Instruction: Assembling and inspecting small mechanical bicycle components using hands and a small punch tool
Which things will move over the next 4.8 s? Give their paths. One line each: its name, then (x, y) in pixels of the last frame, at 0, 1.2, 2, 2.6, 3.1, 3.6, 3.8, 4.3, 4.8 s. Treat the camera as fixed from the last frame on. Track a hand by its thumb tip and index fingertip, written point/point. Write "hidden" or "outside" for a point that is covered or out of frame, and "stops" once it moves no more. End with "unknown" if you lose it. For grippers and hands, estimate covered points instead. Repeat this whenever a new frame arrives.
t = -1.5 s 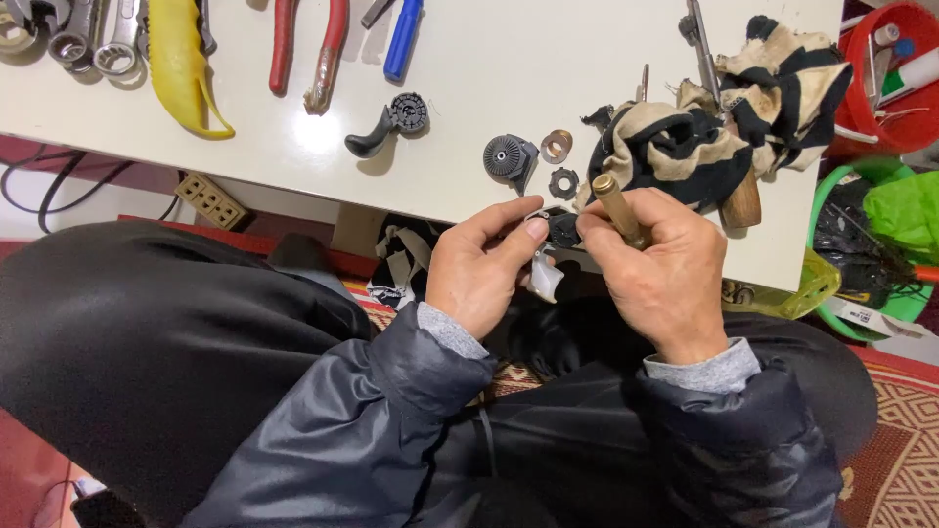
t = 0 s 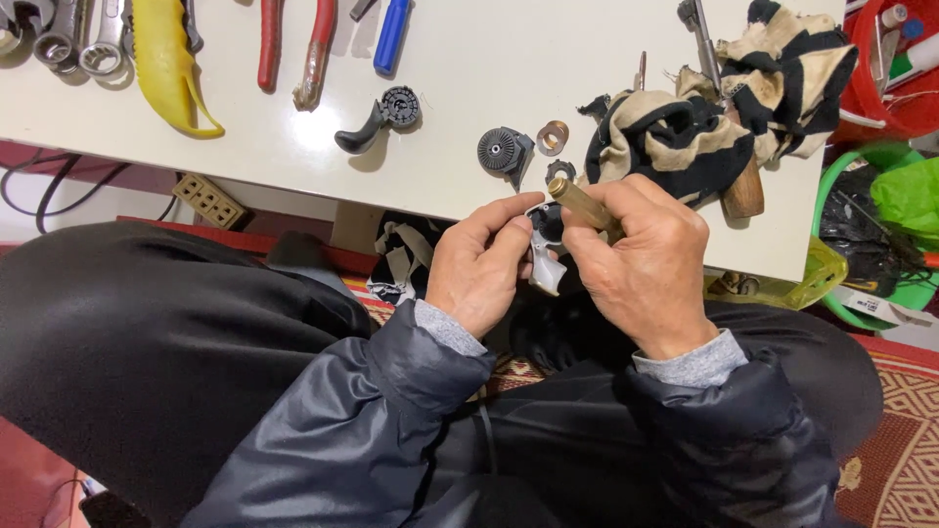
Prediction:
brass-coloured punch tool: (584, 207) (601, 202) (619, 187) (636, 187) (612, 200) (602, 205) (601, 205) (607, 200) (605, 195)
left hand: (525, 227)/(540, 202) (536, 242)/(544, 216) (528, 232)/(538, 214) (537, 235)/(538, 221) (533, 238)/(538, 224) (532, 246)/(538, 227) (532, 245)/(538, 225) (533, 251)/(546, 214) (527, 244)/(542, 215)
right hand: (566, 204)/(573, 211) (562, 236)/(574, 206) (572, 224)/(575, 204) (607, 209)/(585, 200) (572, 236)/(571, 219) (564, 247)/(563, 229) (565, 246)/(563, 226) (571, 237)/(570, 218) (572, 227)/(568, 215)

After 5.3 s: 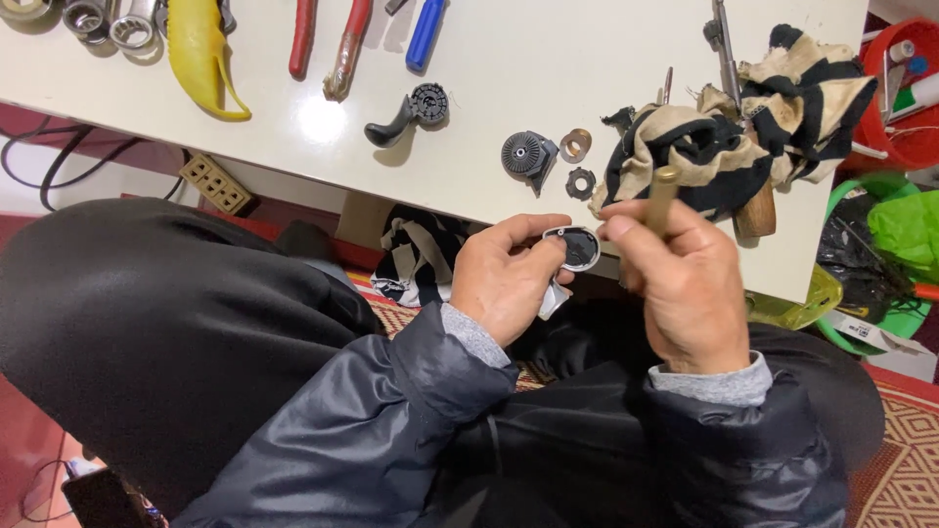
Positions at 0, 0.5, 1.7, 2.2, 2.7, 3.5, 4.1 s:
brass-coloured punch tool: (660, 202) (636, 215) (619, 225) (622, 219) (630, 210) (628, 218) (611, 225)
left hand: (556, 251)/(569, 228) (548, 249)/(566, 237) (546, 251)/(563, 239) (558, 251)/(567, 230) (560, 260)/(578, 229) (569, 258)/(570, 241) (547, 253)/(558, 244)
right hand: (619, 228)/(610, 213) (599, 246)/(589, 229) (578, 254)/(587, 237) (579, 241)/(588, 228) (588, 238)/(597, 228) (573, 243)/(584, 233) (571, 252)/(580, 244)

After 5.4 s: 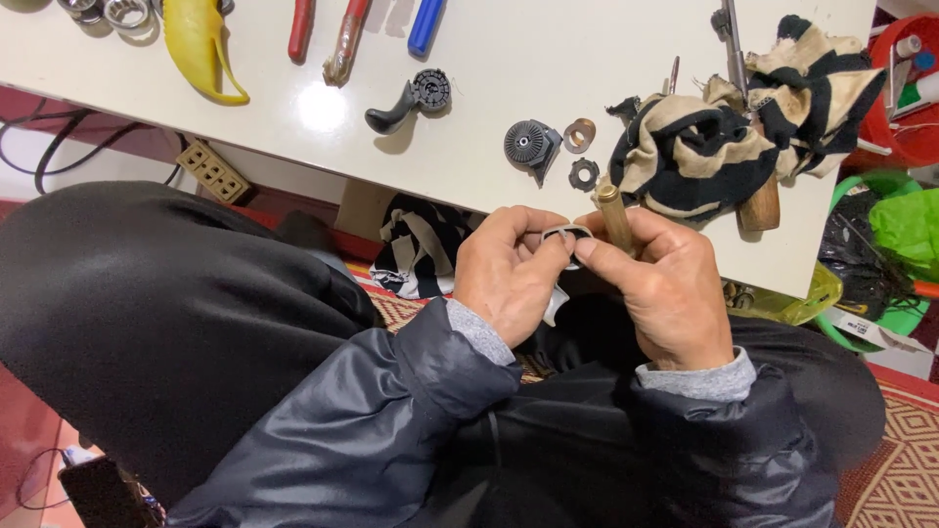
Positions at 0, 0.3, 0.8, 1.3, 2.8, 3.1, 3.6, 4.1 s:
silver metal housing with black insert: (568, 252) (567, 256) (564, 256) (567, 257) (579, 262) (589, 262) (580, 242) (596, 239)
brass-coloured punch tool: (615, 219) (626, 213) (625, 215) (622, 212) (639, 212) (644, 213) (656, 207) (646, 237)
left hand: (558, 239)/(560, 231) (558, 240)/(558, 233) (555, 242)/(557, 238) (555, 246)/(561, 236) (570, 243)/(565, 239) (572, 239)/(567, 244) (554, 229)/(561, 204) (567, 222)/(592, 200)
right hand: (568, 246)/(580, 222) (584, 247)/(585, 221) (574, 252)/(577, 221) (568, 244)/(573, 221) (587, 243)/(591, 225) (596, 235)/(592, 225) (614, 213)/(607, 203) (582, 271)/(599, 226)

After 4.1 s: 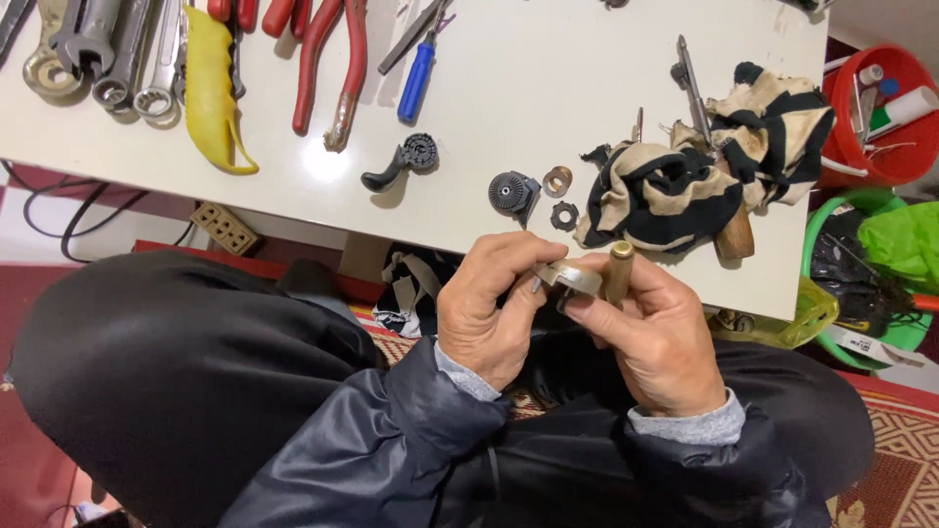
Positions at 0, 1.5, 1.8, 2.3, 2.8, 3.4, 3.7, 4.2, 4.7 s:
brass-coloured punch tool: (618, 273) (638, 274) (644, 264) (642, 264) (636, 254) (643, 256) (643, 258) (629, 255) (626, 260)
left hand: (542, 265)/(561, 246) (552, 270)/(551, 243) (547, 257)/(554, 235) (546, 257)/(555, 236) (559, 272)/(561, 243) (552, 268)/(559, 238) (560, 274)/(560, 238) (551, 273)/(557, 243) (544, 261)/(546, 241)
right hand: (563, 307)/(575, 265) (582, 273)/(604, 274) (584, 273)/(597, 257) (582, 270)/(596, 252) (587, 277)/(595, 262) (584, 277)/(599, 258) (586, 275)/(599, 262) (577, 279)/(588, 268) (570, 277)/(585, 271)

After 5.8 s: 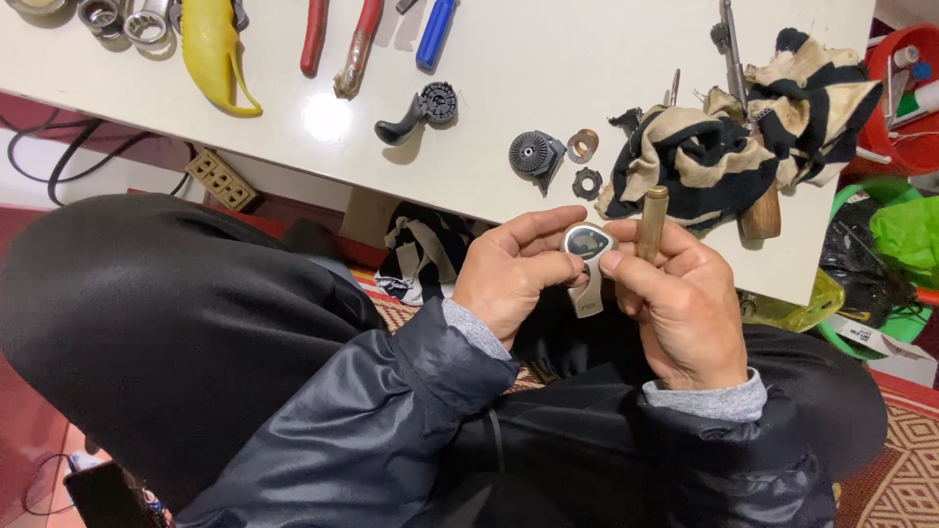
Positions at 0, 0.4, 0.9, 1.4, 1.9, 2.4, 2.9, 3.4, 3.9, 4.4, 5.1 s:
silver metal housing with black insert: (587, 255) (587, 260) (588, 267) (594, 258) (595, 254) (585, 258) (596, 265) (591, 263) (598, 246) (601, 247) (604, 236)
brass-coloured punch tool: (651, 226) (653, 225) (656, 228) (667, 226) (666, 225) (634, 240) (633, 238) (628, 239) (667, 257) (672, 278) (668, 267)
left hand: (585, 271)/(579, 213) (585, 279)/(586, 215) (589, 286)/(594, 225) (601, 277)/(593, 213) (606, 275)/(591, 212) (598, 283)/(588, 221) (579, 273)/(589, 221) (581, 266)/(593, 216) (591, 263)/(603, 201) (584, 251)/(595, 209) (574, 218)/(591, 206)
right hand: (598, 259)/(609, 226) (607, 252)/(613, 232) (606, 255)/(611, 235) (613, 247)/(620, 224) (615, 258)/(619, 217) (598, 287)/(594, 230) (616, 278)/(591, 244) (610, 271)/(588, 253) (611, 280)/(619, 242) (613, 293)/(632, 253) (612, 276)/(640, 241)

